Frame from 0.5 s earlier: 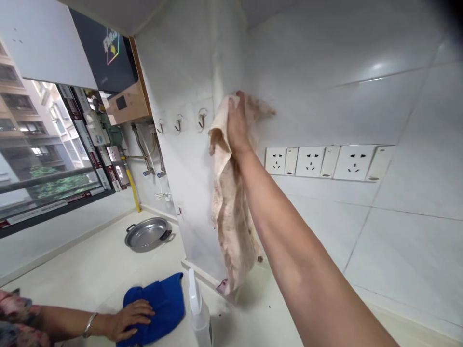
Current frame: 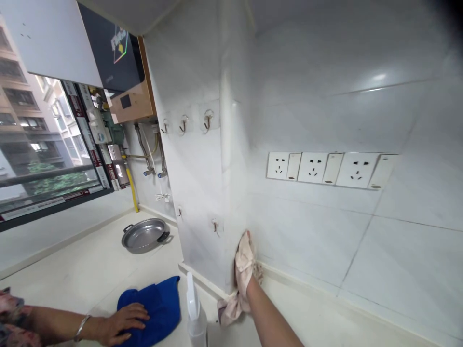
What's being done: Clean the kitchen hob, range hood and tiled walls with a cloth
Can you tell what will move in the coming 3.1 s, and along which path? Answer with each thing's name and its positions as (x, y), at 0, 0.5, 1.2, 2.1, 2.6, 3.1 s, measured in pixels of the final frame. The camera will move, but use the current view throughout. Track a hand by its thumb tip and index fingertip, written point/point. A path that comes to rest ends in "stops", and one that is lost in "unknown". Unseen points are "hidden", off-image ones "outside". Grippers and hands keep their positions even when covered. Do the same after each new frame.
pale pink cloth: (236, 205) (239, 214) (250, 268) (248, 282) (275, 342) outside
white spray bottle: (195, 318) (195, 318) (195, 318) (195, 318) (195, 318) (197, 309)
left hand: (126, 341)/(145, 329) (125, 332)/(138, 323) (143, 285)/(154, 270) unknown

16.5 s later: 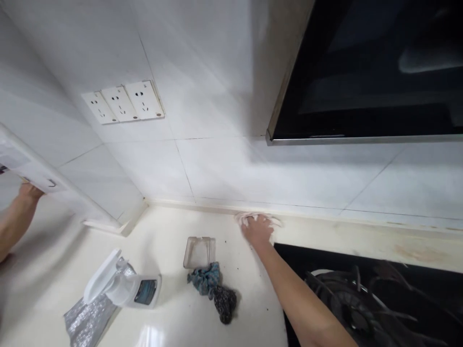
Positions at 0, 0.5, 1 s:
pale pink cloth: (257, 223) (242, 270) (260, 240)
dark steel wool scrubber: (225, 303) (223, 299) (191, 318)
right hand: (242, 225)/(246, 221) (243, 295)/(236, 280) (254, 247)/(253, 239)

